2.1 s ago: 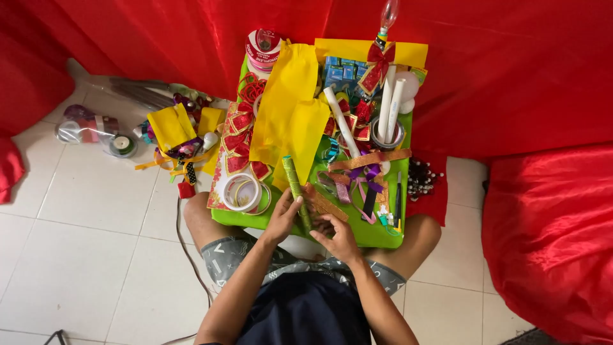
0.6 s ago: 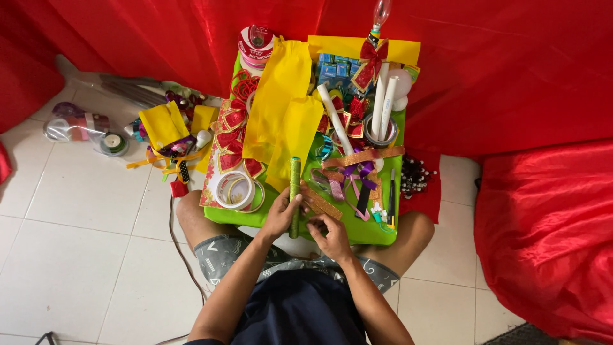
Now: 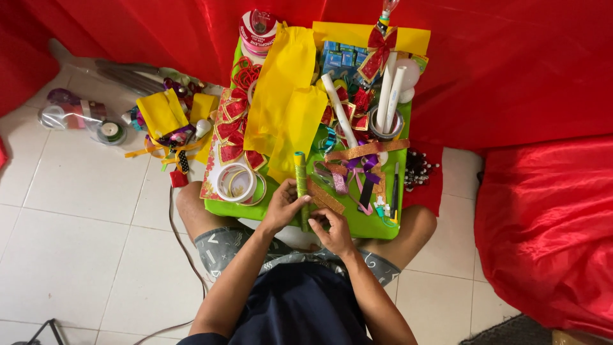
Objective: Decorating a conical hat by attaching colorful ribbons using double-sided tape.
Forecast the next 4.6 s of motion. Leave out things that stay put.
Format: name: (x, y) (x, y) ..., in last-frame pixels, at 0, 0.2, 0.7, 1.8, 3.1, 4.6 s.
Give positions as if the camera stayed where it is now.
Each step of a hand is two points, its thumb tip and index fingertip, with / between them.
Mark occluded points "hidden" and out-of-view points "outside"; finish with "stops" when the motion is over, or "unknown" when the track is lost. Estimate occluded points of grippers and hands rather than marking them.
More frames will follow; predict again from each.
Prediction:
short copper glitter ribbon: hidden hidden hidden hidden (417, 176) (346, 206)
left hand: (312, 198)/(306, 186) (307, 195)/(298, 184) (303, 191)/(299, 179) stops
right hand: (310, 221)/(311, 216) (305, 232)/(313, 213) (306, 228)/(312, 209) (353, 189)/(350, 182) (419, 176)/(424, 183) (348, 212)/(353, 214)

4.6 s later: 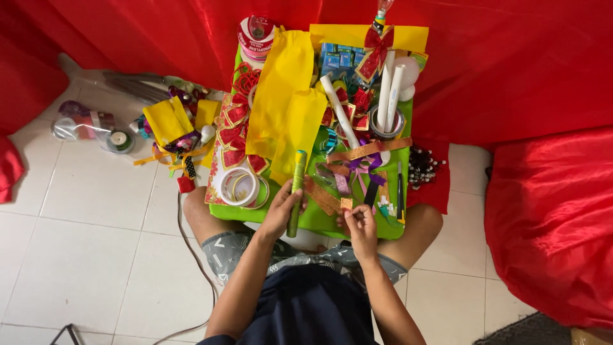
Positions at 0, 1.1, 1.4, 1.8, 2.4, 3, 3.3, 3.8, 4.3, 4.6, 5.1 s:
green glitter-wrapped stick: (297, 193) (295, 169) (292, 170) (295, 171) (297, 172) (291, 177) stops
white double-sided tape roll: (239, 187) (239, 187) (239, 187) (239, 187) (239, 187) (239, 187) (243, 189) (330, 232) (334, 234) (330, 232) (332, 237)
short copper glitter ribbon: (346, 206) (357, 218) (358, 231) (335, 238) (337, 225) (334, 206) stops
left hand: (300, 189)/(307, 181) (299, 173)/(290, 163) (297, 174)/(286, 166) (298, 175)/(289, 168) (301, 176)/(289, 166) (255, 208)/(251, 199) (254, 200)/(247, 196) (313, 248)/(315, 241) (320, 239)/(322, 217) (315, 235)/(318, 219) (315, 236)/(320, 222)
right hand: (347, 213)/(352, 214) (362, 217)/(365, 213) (361, 233)/(359, 239) (338, 241)/(336, 241) (342, 229)/(338, 228) (325, 211)/(328, 207) (332, 224)/(332, 220) (339, 237)/(345, 207) (341, 242)/(342, 225) (339, 246)/(341, 230) (331, 244)/(332, 233)

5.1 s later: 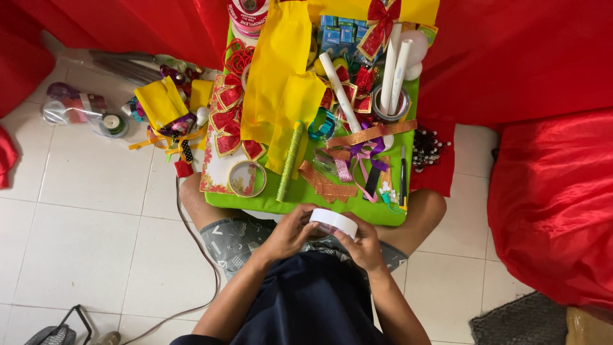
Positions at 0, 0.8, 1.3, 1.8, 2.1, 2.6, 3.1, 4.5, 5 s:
white double-sided tape roll: (333, 224) (328, 217) (327, 212) (330, 211) (329, 211) (327, 227) (322, 219) (313, 193) (315, 196)
black craft knife: (402, 178) (402, 178) (402, 178) (402, 178) (402, 178) (402, 178) (403, 178) (339, 230) (340, 233)
left hand: (316, 224)/(321, 209) (311, 219)/(309, 196) (323, 219)/(316, 212) (316, 212)/(315, 213) (312, 211)/(312, 212) (319, 234)/(323, 213) (316, 237)/(322, 226) (309, 218)/(315, 215) (314, 220)/(321, 215)
right hand: (332, 233)/(333, 221) (342, 225)/(344, 210) (330, 225)/(335, 212) (331, 223)/(334, 212) (331, 224)/(333, 213) (338, 235)/(337, 221) (392, 185)/(406, 177) (347, 234)/(346, 227) (340, 235)/(338, 227)

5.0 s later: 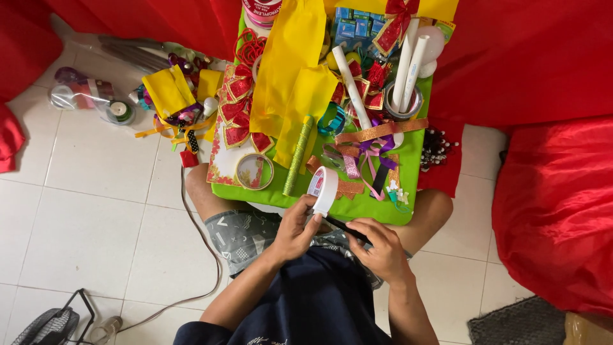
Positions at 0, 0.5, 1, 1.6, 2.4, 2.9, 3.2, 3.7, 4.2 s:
white double-sided tape roll: (322, 191) (322, 189) (321, 188) (321, 188) (319, 184) (317, 185) (293, 175) (250, 164) (256, 166)
black craft knife: (347, 229) (345, 228) (342, 225) (341, 223) (342, 222) (340, 221) (386, 215) (412, 174) (407, 174)
left hand: (321, 215)/(328, 210) (322, 216)/(329, 210) (317, 212)/(325, 206) (316, 210)/(325, 205) (315, 208)/(323, 201) (317, 210)/(324, 206) (292, 198)/(300, 190) (261, 180)/(259, 169) (275, 185)/(273, 170)
right hand: (346, 231)/(345, 223) (346, 230)/(344, 223) (344, 227)/(343, 220) (342, 225)/(341, 218) (347, 225)/(347, 219) (341, 224)/(342, 218) (382, 215)/(389, 208) (406, 181)/(413, 176) (350, 197)/(350, 191)

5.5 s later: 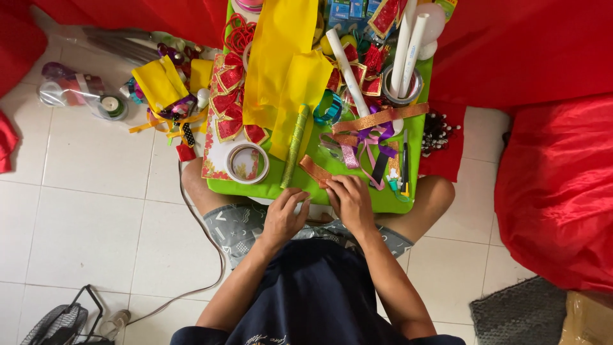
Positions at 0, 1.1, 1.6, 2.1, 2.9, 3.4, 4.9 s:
left hand: (307, 199)/(309, 192) (304, 199)/(306, 199) (304, 196)/(306, 197) (305, 195)/(307, 197) (309, 202)/(310, 204) stops
right hand: (327, 190)/(327, 183) (318, 209)/(319, 202) (316, 202)/(316, 200) (316, 201)/(315, 196) (314, 208)/(314, 197) (316, 213)/(317, 199) (320, 206)/(318, 201)

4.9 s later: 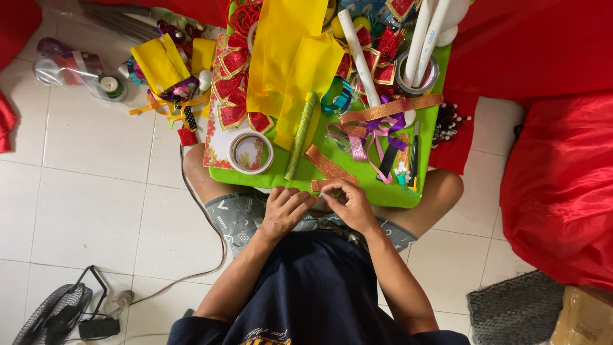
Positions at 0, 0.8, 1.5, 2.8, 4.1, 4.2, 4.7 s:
short copper glitter ribbon: (333, 183) (325, 183) (326, 197) (302, 175) (332, 218) stops
left hand: (314, 196)/(315, 198) (299, 194)/(300, 195) (306, 195)/(313, 199) (295, 176)/(293, 169) (329, 220)/(324, 210) stops
right hand: (324, 197)/(322, 191) (320, 189)/(320, 181) (352, 189)/(346, 187) (319, 195)/(308, 184) (344, 223)/(349, 224) (343, 224)/(348, 225) (342, 224)/(342, 224)

